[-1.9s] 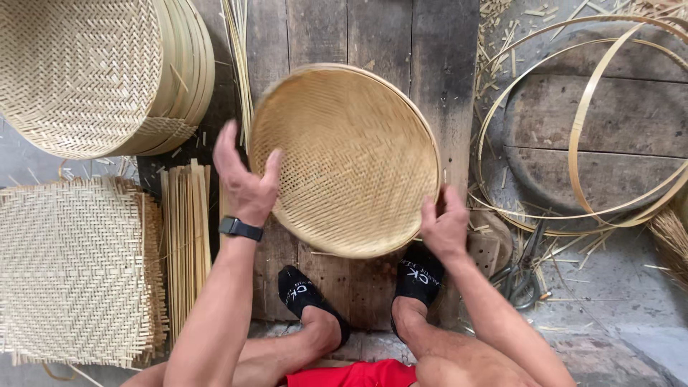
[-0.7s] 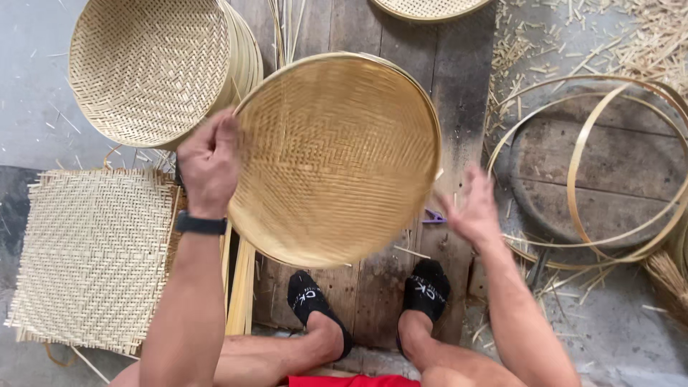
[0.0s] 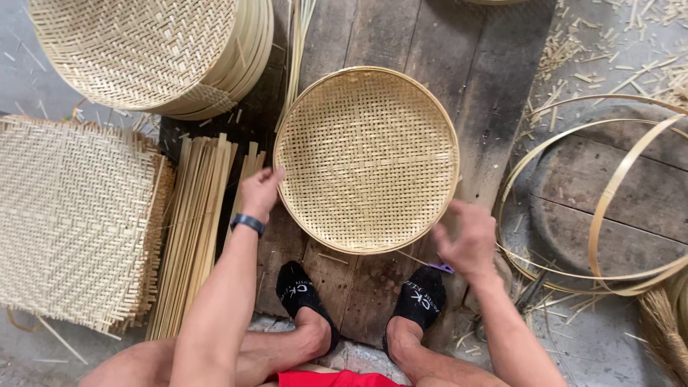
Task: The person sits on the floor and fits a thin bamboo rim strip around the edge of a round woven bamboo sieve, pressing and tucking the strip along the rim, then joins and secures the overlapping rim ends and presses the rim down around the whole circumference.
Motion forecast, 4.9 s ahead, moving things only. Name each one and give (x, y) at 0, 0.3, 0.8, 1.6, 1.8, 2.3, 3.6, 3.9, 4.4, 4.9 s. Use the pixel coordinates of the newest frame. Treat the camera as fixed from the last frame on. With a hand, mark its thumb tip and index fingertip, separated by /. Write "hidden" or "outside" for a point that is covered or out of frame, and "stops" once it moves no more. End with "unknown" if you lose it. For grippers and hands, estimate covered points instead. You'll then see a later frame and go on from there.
woven bamboo sieve with rim: (367, 160) (387, 155) (383, 155) (379, 158) (378, 161) (383, 158) (370, 180) (373, 179) (391, 171) (390, 172)
left hand: (281, 160)/(273, 157) (307, 192)/(299, 184) (361, 249)/(351, 241) (378, 256)/(362, 249) (377, 256)/(362, 251) (386, 262)/(370, 248) (289, 171)/(287, 196) (295, 174)/(295, 191) (307, 196)/(311, 189) (321, 229)/(314, 230)
right hand: (431, 225)/(449, 203) (397, 253)/(400, 236) (387, 259)/(400, 248) (390, 262)/(398, 242) (388, 262)/(398, 243) (397, 256)/(404, 242) (446, 185)/(464, 168) (447, 181)/(464, 162) (459, 195)/(477, 186) (469, 186)/(483, 180)

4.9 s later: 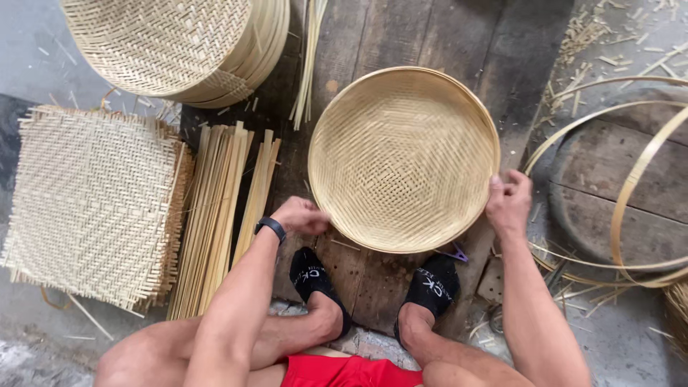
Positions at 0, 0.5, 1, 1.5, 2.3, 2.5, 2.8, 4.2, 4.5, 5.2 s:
woven bamboo sieve with rim: (404, 159) (401, 161) (403, 160) (399, 169) outside outside outside stops
round woven bamboo sieve: (154, 19) (154, 19) (154, 19) (154, 19) (154, 19) outside outside (414, 175) (407, 193) (407, 193)
thin bamboo rim hoop: (621, 181) (621, 181) (621, 181) (621, 181) (621, 181) (621, 181) (621, 181) outside (494, 162) (430, 296)
left hand: (335, 215)/(328, 217) (326, 186)/(323, 184) (329, 199)/(325, 185) (336, 237)/(328, 229) (197, 86)/(154, 76) (155, 77)/(119, 99) (164, 72)/(162, 86) (334, 201)/(334, 183) (334, 199)/(319, 186) (444, 280)/(442, 257)
right hand: (486, 172)/(501, 166) (476, 188)/(477, 190) (479, 190)/(487, 184) (482, 180)/(488, 177) (564, 73)/(561, 78) (567, 22)/(539, 27) (478, 166)/(466, 170) outside (591, 242)/(590, 229) (528, 328)/(537, 290)

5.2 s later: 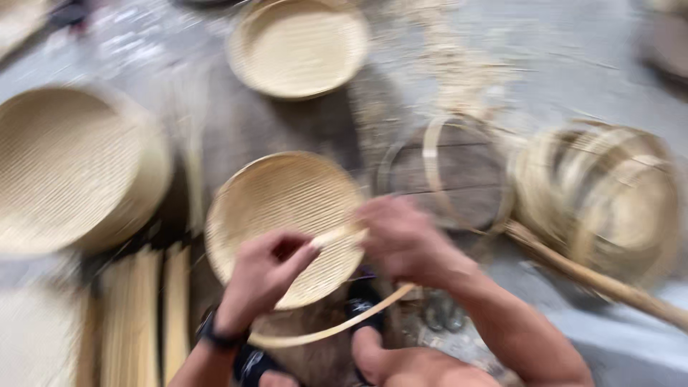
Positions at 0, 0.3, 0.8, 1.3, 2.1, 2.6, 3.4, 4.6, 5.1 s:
thin bamboo rim hoop: (328, 285) (357, 317) (376, 311) (383, 307) (354, 293) (348, 298) (356, 296) (379, 333) (382, 318)
left hand: (312, 252)/(310, 243) (328, 300)/(324, 298) (339, 301)/(338, 297) (349, 303)/(346, 298) (359, 291)/(360, 272) (369, 294)/(367, 282) (369, 281)/(369, 262) (358, 310)/(358, 298) (372, 297)/(370, 280)
right hand: (361, 246)/(355, 224) (360, 297)/(343, 287) (369, 303)/(353, 294) (375, 301)/(362, 290) (390, 286)/(378, 271) (388, 292)/(375, 281) (392, 274)/(399, 263) (379, 317)/(372, 303) (390, 293)/(381, 282)

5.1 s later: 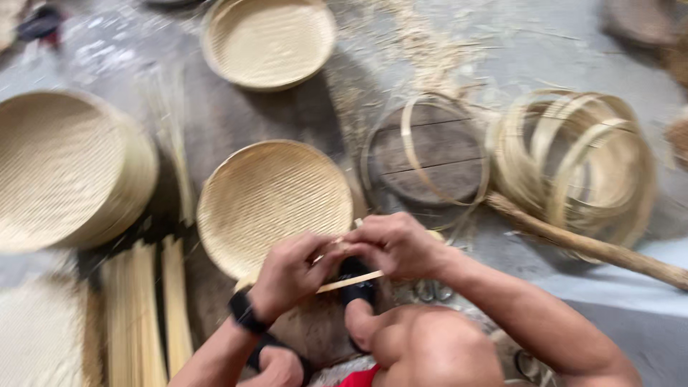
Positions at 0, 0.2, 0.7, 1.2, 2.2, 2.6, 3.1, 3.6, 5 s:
thin bamboo rim hoop: (339, 263) (319, 257) (305, 259) (320, 247) (233, 272) (227, 284) (251, 280) (296, 194) (304, 239)
left hand: (340, 256)/(338, 242) (336, 245)/(335, 230) (329, 229)/(328, 218) (309, 218)/(308, 204) (268, 196)/(273, 191) (260, 190)/(277, 197) (265, 193)/(277, 201) (159, 169)/(154, 167) (296, 210)/(295, 200)
right hand: (354, 250)/(345, 241) (349, 233)/(337, 227) (337, 229)/(333, 230) (313, 181)/(315, 178) (289, 192)/(279, 186) (285, 195)/(286, 196) (286, 208)/(287, 203) (382, 135)/(373, 144) (317, 216)/(324, 242)

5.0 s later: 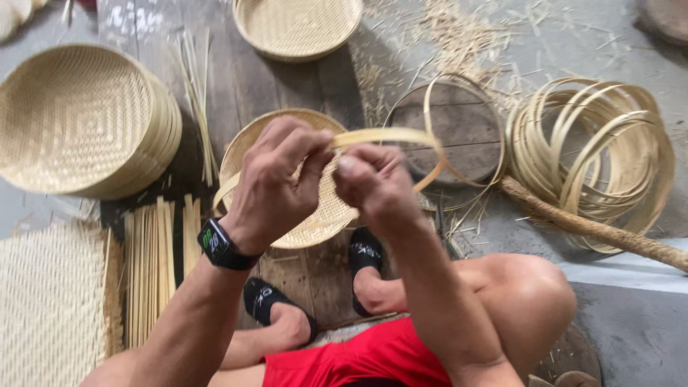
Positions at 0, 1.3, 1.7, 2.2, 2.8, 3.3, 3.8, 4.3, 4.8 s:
round woven bamboo sieve: (290, 178) (290, 178) (290, 178) (290, 178) (290, 178) (290, 178) (294, 168) (299, 176) (305, 182)
thin bamboo rim hoop: (331, 177) (375, 135) (369, 128) (266, 100) (166, 124) (305, 152) (300, 173) (302, 181) (308, 187)
purple clothespin: (360, 214) (360, 214) (360, 214) (360, 214) (389, 189) (364, 151) (340, 114) (358, 134) (347, 126)
left hand: (326, 149)/(327, 137) (313, 123)/(312, 125) (290, 102)/(295, 116) (162, 77)/(171, 88) (58, 151)/(65, 167) (209, 166)/(207, 166) (236, 196)/(217, 192) (240, 152)/(234, 135) (252, 144)/(253, 132)
right hand: (345, 157)/(350, 184) (325, 125)/(333, 142) (305, 100)/(323, 121) (456, 90)/(448, 100) (380, 192)/(388, 181) (386, 107)/(384, 99) (349, 125)/(349, 121) (362, 153)/(377, 149) (359, 135)/(361, 131)

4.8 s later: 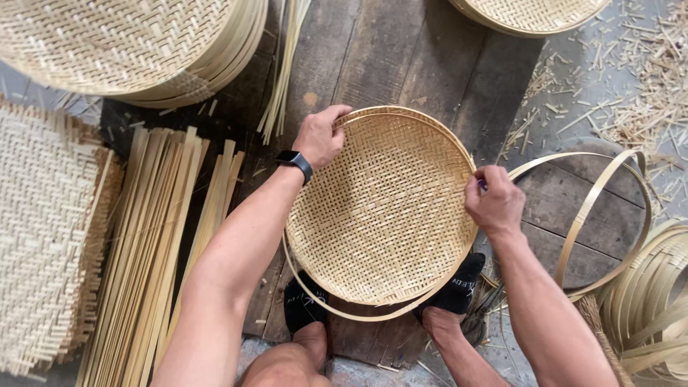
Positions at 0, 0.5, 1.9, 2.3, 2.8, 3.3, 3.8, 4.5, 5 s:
round woven bamboo sieve: (381, 206) (369, 227) (380, 214) (379, 216) (358, 209) (356, 202) (368, 197) (375, 191) (374, 196)
thin bamboo rim hoop: (381, 213) (367, 234) (380, 221) (378, 222) (357, 218) (357, 212) (370, 204) stops
purple clothespin: (482, 186) hidden (364, 115) (357, 126) (357, 126) (357, 126) (357, 126) hidden hidden
left hand: (340, 123)/(349, 106) (339, 136)/(347, 121) (343, 127)/(347, 118) (345, 138)/(348, 111) (301, 294)/(302, 269) (297, 293)/(298, 272) (306, 290)/(298, 267) (315, 279)/(301, 268) (316, 287)/(300, 274)
right hand: (473, 178)/(479, 176) (468, 201)/(471, 199) (355, 120)/(353, 113) (366, 285)/(360, 249) (355, 325)/(372, 309) (355, 315)/(378, 302) (363, 308)/(377, 295) (371, 298)/(373, 291) (372, 298)/(376, 293)

